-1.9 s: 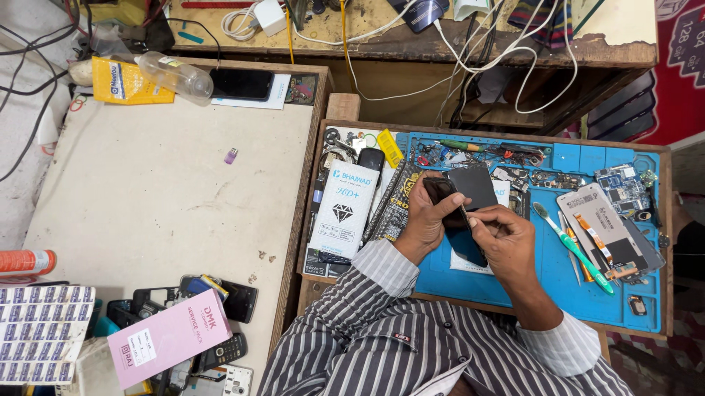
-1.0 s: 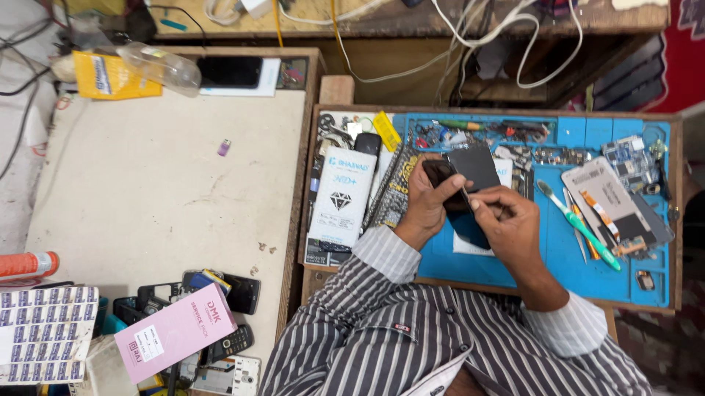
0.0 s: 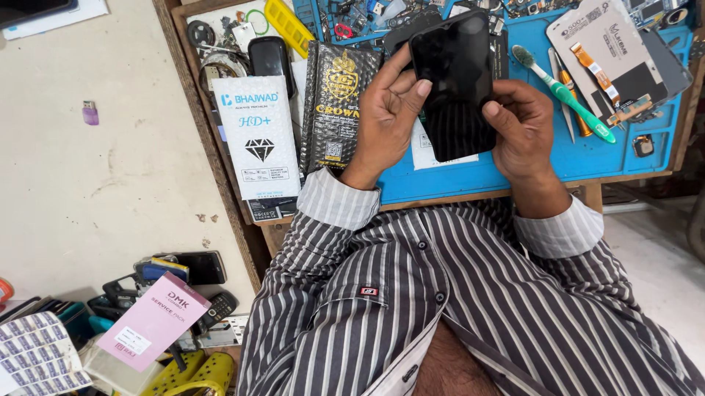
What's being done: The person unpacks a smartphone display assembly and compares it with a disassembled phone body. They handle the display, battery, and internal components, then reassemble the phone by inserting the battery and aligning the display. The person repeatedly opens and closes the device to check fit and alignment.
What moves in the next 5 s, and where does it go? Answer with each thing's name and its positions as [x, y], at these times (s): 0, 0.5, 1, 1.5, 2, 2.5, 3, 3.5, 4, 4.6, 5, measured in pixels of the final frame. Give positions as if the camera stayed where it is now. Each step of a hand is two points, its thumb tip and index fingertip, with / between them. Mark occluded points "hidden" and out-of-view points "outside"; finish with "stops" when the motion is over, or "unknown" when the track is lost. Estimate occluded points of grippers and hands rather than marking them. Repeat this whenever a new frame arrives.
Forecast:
phone body with exposed internals: [455, 88] [414, 87] [431, 94] [439, 93] [446, 101] [426, 86] [393, 85] [415, 91] [427, 82] [430, 102] [442, 108]
black display assembly with silver back: [454, 86] hidden hidden hidden hidden hidden hidden hidden hidden [427, 89] [437, 95]
silver Vivo phone battery: hidden [419, 113] [429, 133] [435, 133] [441, 133] [429, 119] [492, 116] [521, 132] [539, 136] [539, 136] hidden
left hand: [425, 86]/[416, 40] [364, 91]/[449, 54] [386, 94]/[451, 92] [403, 103]/[460, 95] [407, 101]/[474, 101] [382, 99]/[450, 85] [342, 92]/[407, 54] [367, 86]/[433, 56] [389, 93]/[428, 82] [422, 125]/[441, 40] [431, 123]/[454, 47]
right hand: [487, 107]/[486, 89] [418, 167]/[429, 135] [458, 90]/[465, 81] [453, 94]/[463, 85] [477, 97]/[493, 91] [456, 108]/[466, 103] [533, 98]/[540, 96] [528, 114]/[540, 108] [425, 91]/[435, 79] [444, 97]/[446, 83] [457, 96]/[459, 88]

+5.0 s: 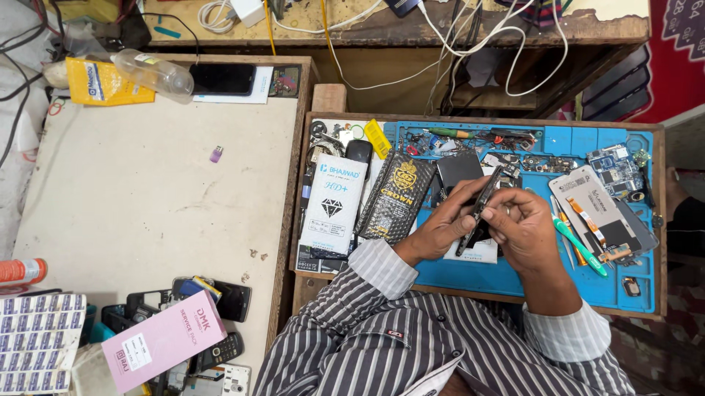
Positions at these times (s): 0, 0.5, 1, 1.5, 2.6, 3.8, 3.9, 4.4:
phone body with exposed internals: [479, 209] [465, 195] [491, 212] [516, 221] [520, 215] stops
black display assembly with silver back: [475, 206] [439, 174] [434, 187] [344, 200] [545, 211] hidden hidden hidden
black and gold Crown bubble pouch: [397, 197] [397, 197] [397, 197] [397, 197] [437, 212] [392, 206] stops
left hand: [470, 218]/[489, 179] [442, 186]/[472, 171] [437, 192]/[448, 165] [352, 196]/[356, 184] [435, 237]/[425, 180] [419, 212]/[373, 166] [403, 204]/[366, 162] [435, 226]/[425, 192]
right hand: [488, 210]/[490, 206] [488, 229]/[499, 209] [480, 252]/[502, 197] [515, 265]/[548, 240] [572, 213]/[568, 204] [447, 224]/[458, 198] [456, 217]/[464, 197] [457, 234]/[481, 195]

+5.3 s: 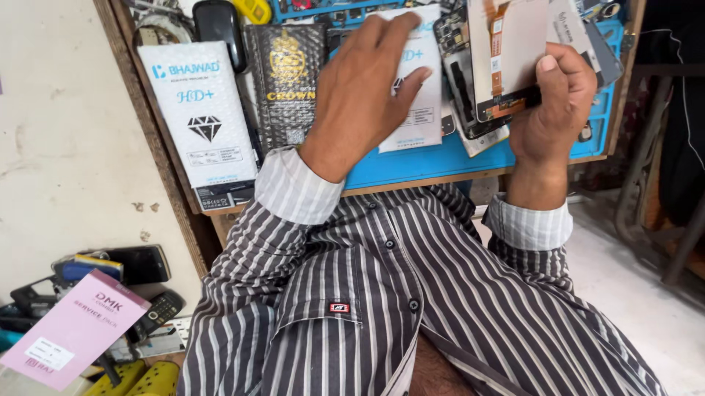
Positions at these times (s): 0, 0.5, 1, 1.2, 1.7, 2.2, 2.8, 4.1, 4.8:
phone body with exposed internals: [463, 86] [463, 86] [463, 86] [463, 86] [505, 68] [469, 100] [437, 71] [396, 90] [401, 92]
black display assembly with silver back and orange cable: [508, 53] [525, 56] [597, 57] [622, 64] [629, 72] [557, 80] [529, 88] [407, 81] [403, 86]
left hand: [428, 74]/[417, 11] [502, 49]/[497, 28] [504, 85]/[511, 0] [478, 75]/outside [459, 76]/outside [439, 119]/[457, 34] [351, 66]/outside [367, 134]/[393, 3] [416, 66]/[403, 12]
right hand: [553, 58]/[527, 55] [555, 72]/[532, 68] [587, 65]/[587, 50] [617, 88]/[599, 37] [607, 102]/[578, 61] [551, 119]/[514, 82] [506, 149]/[529, 83] [406, 152]/[428, 83] [405, 141]/[421, 86]

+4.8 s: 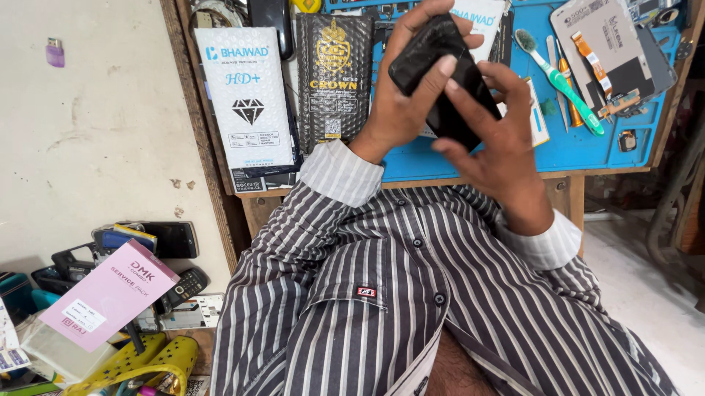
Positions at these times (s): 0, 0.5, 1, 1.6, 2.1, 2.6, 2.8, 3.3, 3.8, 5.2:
phone body with exposed internals: [443, 86] [421, 71] [424, 65] [450, 52] [393, 63] [413, 65] [412, 65] [416, 64] [420, 63] [432, 58]
black display assembly with silver back and orange cable: [444, 81] [421, 67] [424, 62] [447, 50] hidden hidden hidden hidden hidden hidden
left hand: [452, 65]/[443, 13] [391, 20]/[390, 5] [408, 31]/[413, 2] [415, 38]/outside [324, 50]/outside [359, 72]/[433, 33] [367, 72]/[431, 57] [377, 79]/[437, 38] [387, 77]/[445, 32] [402, 91]/[437, 11]
right hand: [434, 139]/[455, 85] [480, 111]/[477, 69] [470, 110]/[478, 74] [467, 111]/[487, 88] [427, 145]/[453, 104] [427, 87]/[450, 71] [425, 83]/[432, 69] [417, 94]/[429, 69] [427, 89]/[434, 65] [429, 90]/[435, 62]

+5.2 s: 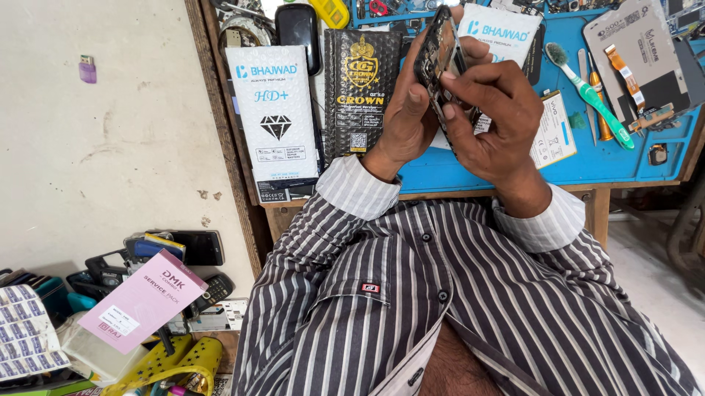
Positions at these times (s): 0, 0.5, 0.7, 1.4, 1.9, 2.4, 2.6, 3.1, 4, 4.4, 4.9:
phone body with exposed internals: [441, 73] [444, 74] [433, 78] [414, 80] [433, 86] [424, 86] [429, 82] [433, 88] [446, 68] [439, 69] [447, 75]
silver Vivo phone battery: [552, 132] [552, 132] [552, 132] [552, 132] [552, 132] [552, 132] [552, 132] [608, 129] [464, 115] [470, 131] [487, 116]
left hand: [413, 102]/[450, 23] [419, 98]/[447, 26] [375, 71]/[451, 39] [351, 55]/[437, 34] [374, 64]/[455, 31] [367, 67]/[449, 37] [368, 69]/[452, 35] [379, 62]/[461, 48] [393, 58]/[474, 45] [407, 74]/[466, 32] [455, 97]/[471, 29]
right hand: [441, 100]/[447, 73] [418, 122]/[443, 81] [416, 152]/[443, 77] [428, 162]/[435, 133] [408, 183]/[428, 96] [483, 141]/[530, 84] [514, 155]/[575, 112] [597, 131]/[598, 122] [467, 114]/[469, 89] [475, 139]/[456, 105] [485, 114]/[480, 83]

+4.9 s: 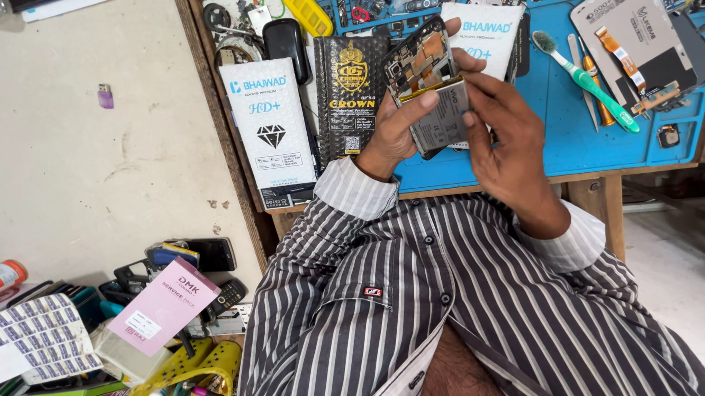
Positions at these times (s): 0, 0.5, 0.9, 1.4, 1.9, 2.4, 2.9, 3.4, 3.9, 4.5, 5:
phone body with exposed internals: [427, 77] [424, 79] [423, 75] [421, 73] [417, 71] [439, 71] [447, 73] [450, 73] [450, 70] [456, 62] [460, 59]
black display assembly with silver back and orange cable: hidden hidden hidden hidden hidden [430, 72] [437, 71] [436, 70] [438, 68] [446, 61] [450, 61]
silver Vivo phone battery: [441, 117] [434, 111] [434, 110] [432, 111] [435, 101] hidden hidden hidden hidden hidden hidden
left hand: [435, 98]/[448, 31] [439, 94]/[447, 33] [439, 79]/[443, 26] [437, 91]/[441, 28] [433, 76]/[425, 19] [472, 113]/[407, 18] [473, 107]/[395, 16] [475, 106]/[395, 19] [478, 103]/[393, 17] [483, 102]/[399, 11] [486, 98]/[403, 8]
right hand: [469, 111]/[461, 82] [455, 88]/[460, 82] [466, 85]/[448, 59] [461, 88]/[442, 61] [435, 137]/[454, 73] [463, 144]/[466, 87] [472, 73]/[469, 71] [473, 74]/[472, 73] [475, 72]/[476, 74] [480, 70]/[484, 72] [483, 66]/[486, 68]

